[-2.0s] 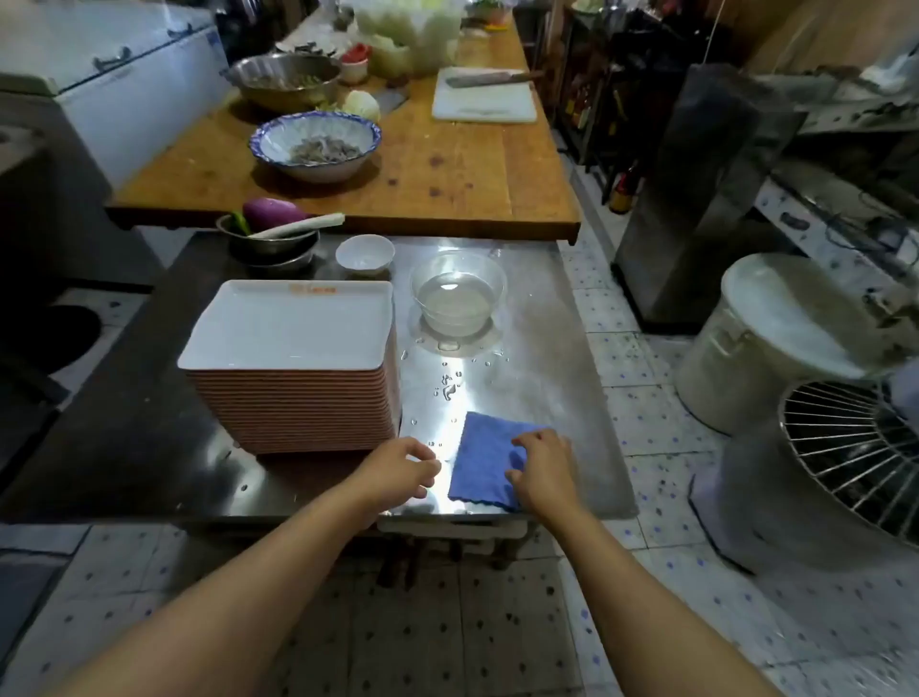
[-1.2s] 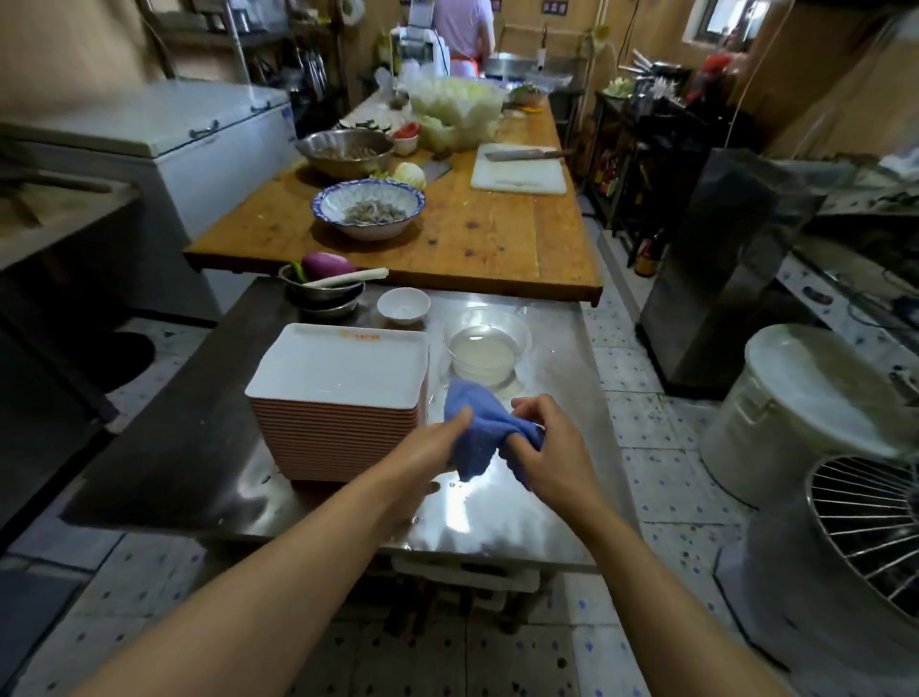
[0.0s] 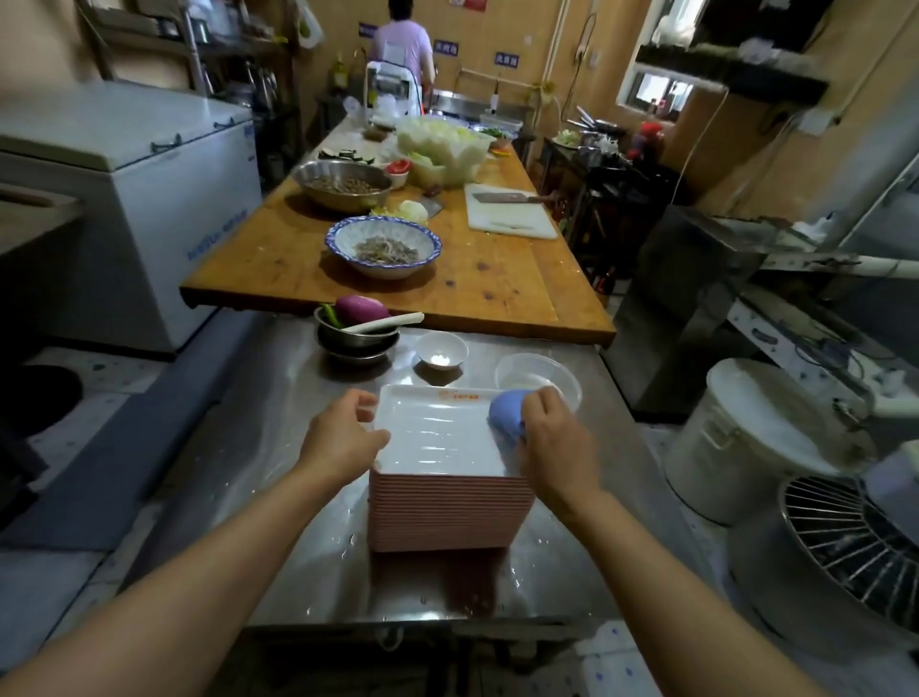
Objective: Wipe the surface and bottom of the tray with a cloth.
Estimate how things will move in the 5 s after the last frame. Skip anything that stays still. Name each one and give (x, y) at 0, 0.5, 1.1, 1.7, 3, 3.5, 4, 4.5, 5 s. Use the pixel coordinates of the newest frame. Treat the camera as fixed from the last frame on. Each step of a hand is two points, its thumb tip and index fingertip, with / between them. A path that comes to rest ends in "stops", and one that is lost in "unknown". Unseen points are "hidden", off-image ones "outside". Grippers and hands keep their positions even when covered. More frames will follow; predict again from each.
blue cloth: (507, 414) (473, 438) (399, 397) (508, 423) (528, 451) (588, 464) (573, 382) (285, 281) (299, 263)
red and white rectangular tray: (448, 431) (448, 431) (448, 431) (448, 431) (448, 431) (462, 435) (470, 365) (307, 409) (266, 393)
left hand: (387, 429)/(376, 397) (369, 457)/(382, 417) (376, 455)/(378, 422) (379, 457)/(378, 424) (368, 443)/(370, 414) (447, 493)/(454, 491) (445, 355)/(432, 366) (234, 361)/(251, 386) (172, 365)/(204, 383)
right hand: (520, 428)/(522, 411) (483, 465)/(470, 452) (401, 420)/(397, 401) (527, 442)/(510, 445) (554, 466)/(533, 464) (597, 470)/(592, 466) (575, 384)/(581, 384) (267, 321)/(285, 273) (292, 284)/(305, 230)

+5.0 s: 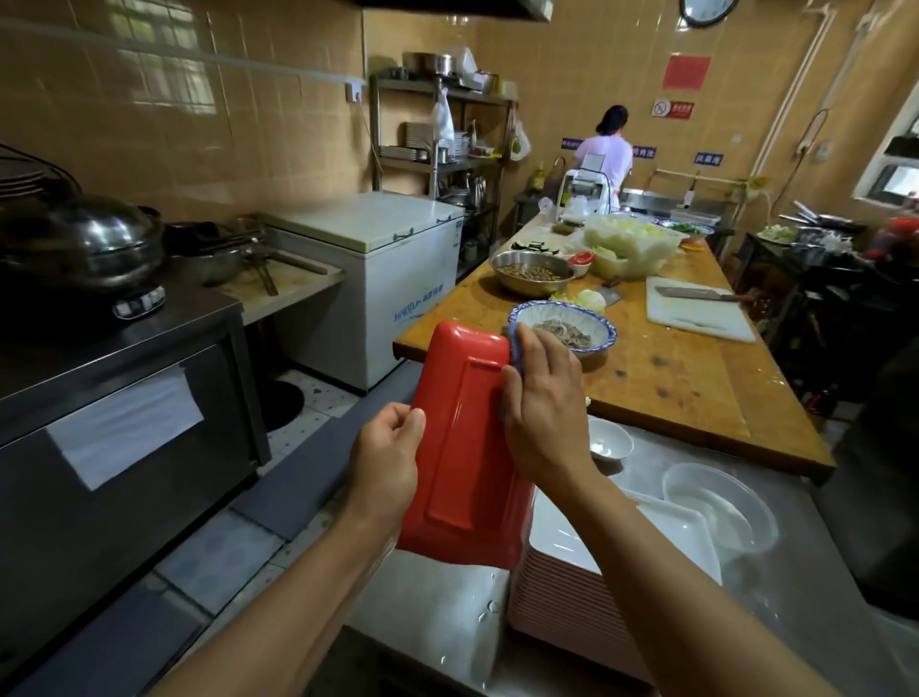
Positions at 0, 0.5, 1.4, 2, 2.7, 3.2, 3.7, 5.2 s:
blue cloth: (514, 345) (539, 434) (506, 348) (537, 401) (466, 414) (505, 435) (488, 457) (531, 486)
red and white rectangular tray: (468, 443) (476, 394) (495, 423) (446, 410) (454, 422) (425, 414) (392, 408) (393, 534)
left hand: (415, 406)/(432, 424) (411, 376)/(434, 383) (478, 406)/(471, 357) (417, 396)/(404, 382) (413, 397)/(413, 407) (376, 401)/(378, 414) (352, 403)/(346, 396) (374, 617)/(403, 581)
right hand: (508, 360)/(523, 320) (507, 419)/(540, 376) (501, 375)/(502, 322) (538, 427)/(535, 372) (478, 439)/(465, 389) (511, 424)/(511, 399) (508, 457)/(489, 419) (543, 485)/(527, 458)

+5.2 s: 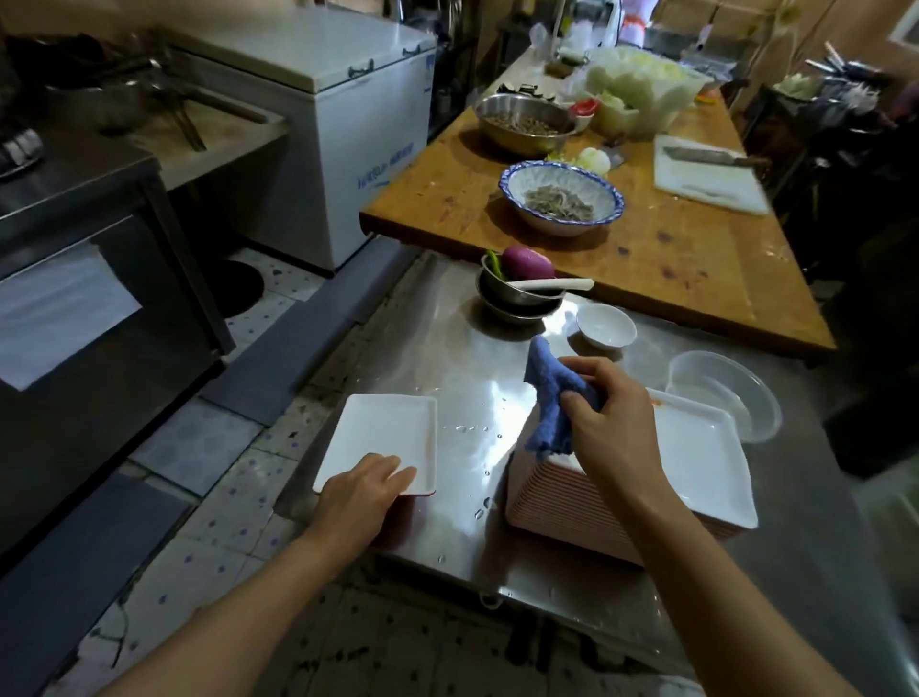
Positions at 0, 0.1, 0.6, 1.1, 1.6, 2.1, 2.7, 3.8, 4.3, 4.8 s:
blue cloth: (553, 395) (565, 400) (636, 418) (590, 423) (580, 384) (704, 434) (564, 440) (709, 499) (828, 540) (909, 471)
red and white rectangular tray: (381, 443) (383, 449) (391, 454) (408, 470) stops
red and white rectangular tray: (668, 453) (668, 453) (668, 453) (668, 453) (668, 453) (668, 453) (668, 453) (668, 453) (677, 454) (799, 427)
left hand: (365, 526)/(396, 490) (370, 539)/(396, 501) (429, 516)/(422, 472) (539, 441)/(543, 399) (542, 443)/(548, 394) (538, 445)/(548, 389) (535, 426)/(552, 386) (546, 439)/(545, 393) (609, 507)/(626, 499) (709, 395)/(696, 391)
right hand: (567, 393)/(550, 362) (582, 400)/(565, 368) (650, 411)/(642, 386) (592, 428)/(587, 408) (576, 403)/(580, 382) (716, 447)/(697, 442) (585, 468)/(551, 442) (747, 528)/(718, 503) (838, 557)/(833, 528) (913, 472)/outside

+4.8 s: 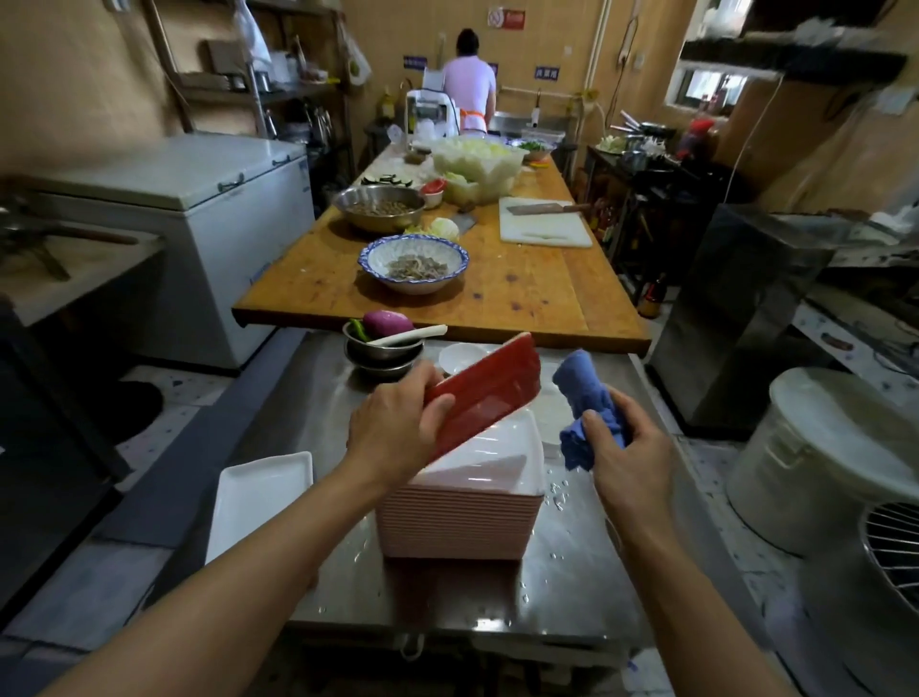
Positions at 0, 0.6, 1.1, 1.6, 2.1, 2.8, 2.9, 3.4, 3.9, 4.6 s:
blue cloth: (586, 408) (349, 256) (422, 284) (450, 358) (450, 341) (437, 307) (439, 330) (290, 411) (337, 363) (321, 424)
red and white rectangular tray: (478, 394) (349, 400) (344, 364) (368, 333) (352, 361) (341, 362) (346, 373) (358, 372) (271, 407) (221, 469)
left hand: (450, 389)/(442, 388) (305, 344)/(314, 353) (285, 335)/(295, 340) (317, 336)/(325, 330) (326, 348)/(333, 290) (292, 350)/(295, 315) (294, 359)/(298, 331) (290, 354)/(321, 385) (204, 396)/(219, 395) (216, 485)/(216, 476)
right hand: (587, 408)/(596, 377) (357, 282)/(354, 232) (406, 291)/(449, 248) (417, 357)/(440, 310) (424, 364)/(422, 263) (428, 323)/(435, 279) (431, 350)/(439, 294) (297, 467)/(293, 385) (346, 385)/(343, 340) (331, 411)/(320, 401)

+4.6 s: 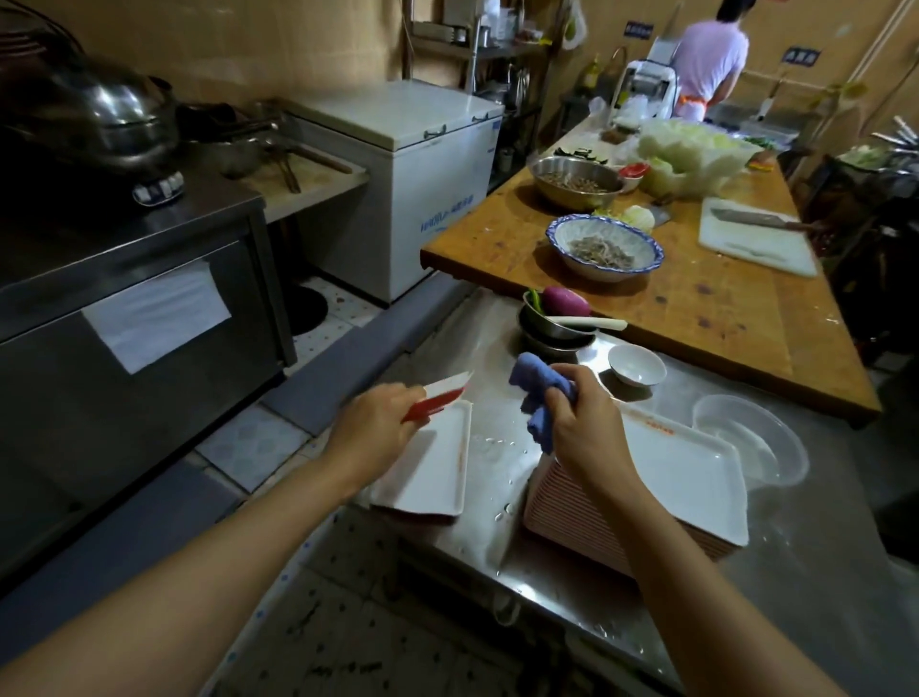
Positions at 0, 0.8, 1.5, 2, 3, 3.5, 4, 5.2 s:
blue cloth: (538, 391) (525, 422) (594, 419) (578, 448) (709, 491) (570, 449) (659, 494) (834, 494)
red and white rectangular tray: (431, 398) (421, 449) (442, 448) stops
red and white rectangular tray: (663, 467) (663, 467) (663, 467) (663, 467) (663, 467) (663, 467) (663, 467) (709, 435)
left hand: (428, 411)/(427, 403) (423, 508)/(435, 477) (514, 445)/(501, 428) (554, 442)/(564, 407) (559, 443)/(563, 417) (545, 435)/(566, 417) (563, 436)/(562, 414) (688, 424)/(674, 420)
right hand: (553, 381)/(543, 368) (539, 415)/(530, 402) (603, 415)/(607, 398) (578, 468)/(569, 451) (720, 507)/(705, 487) (576, 466)/(570, 450) (678, 523)/(662, 484) (846, 489)/(848, 476)

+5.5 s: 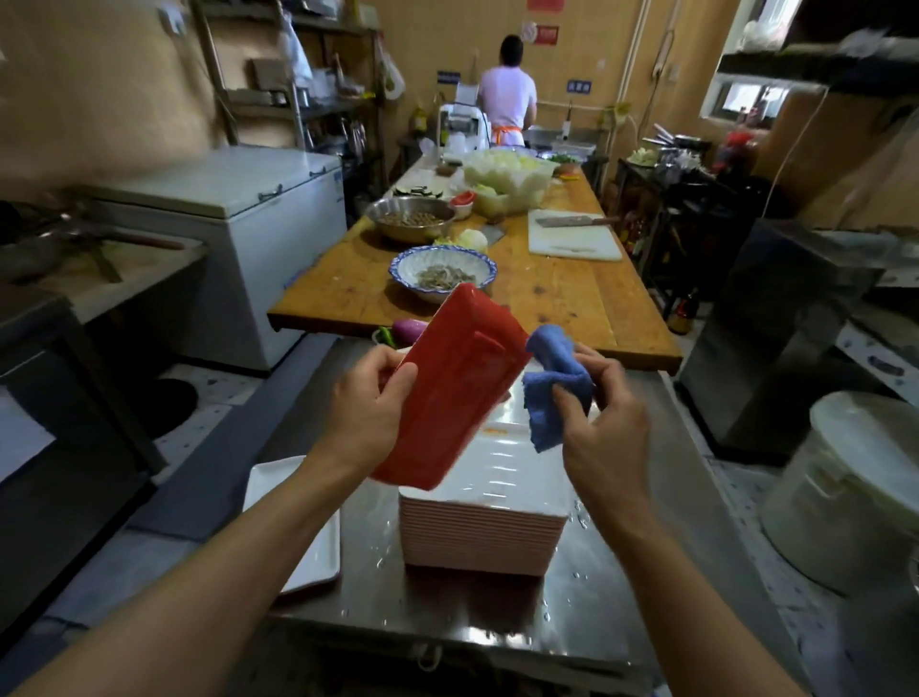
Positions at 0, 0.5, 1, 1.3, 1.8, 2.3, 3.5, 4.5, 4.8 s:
blue cloth: (553, 382) (395, 352) (462, 376) (481, 434) (514, 426) (453, 333) (367, 412) (338, 406) (318, 431)
red and white rectangular tray: (452, 384) (380, 421) (405, 374) (427, 365) (424, 385) (417, 384) (357, 397) (209, 449) (221, 448)
left hand: (411, 360)/(414, 377) (344, 357)/(360, 376) (348, 345)/(367, 360) (364, 346)/(384, 360) (424, 343)/(405, 261) (407, 353)/(403, 323) (323, 369)/(343, 403) (164, 428)/(171, 439) (232, 457)/(225, 449)
right hand: (556, 379)/(561, 354) (397, 330)/(384, 271) (466, 361)/(495, 305) (468, 407)/(478, 371) (487, 419)/(482, 358) (445, 355)/(441, 293) (347, 461)/(346, 398) (344, 410)/(336, 391) (325, 426)/(308, 414)

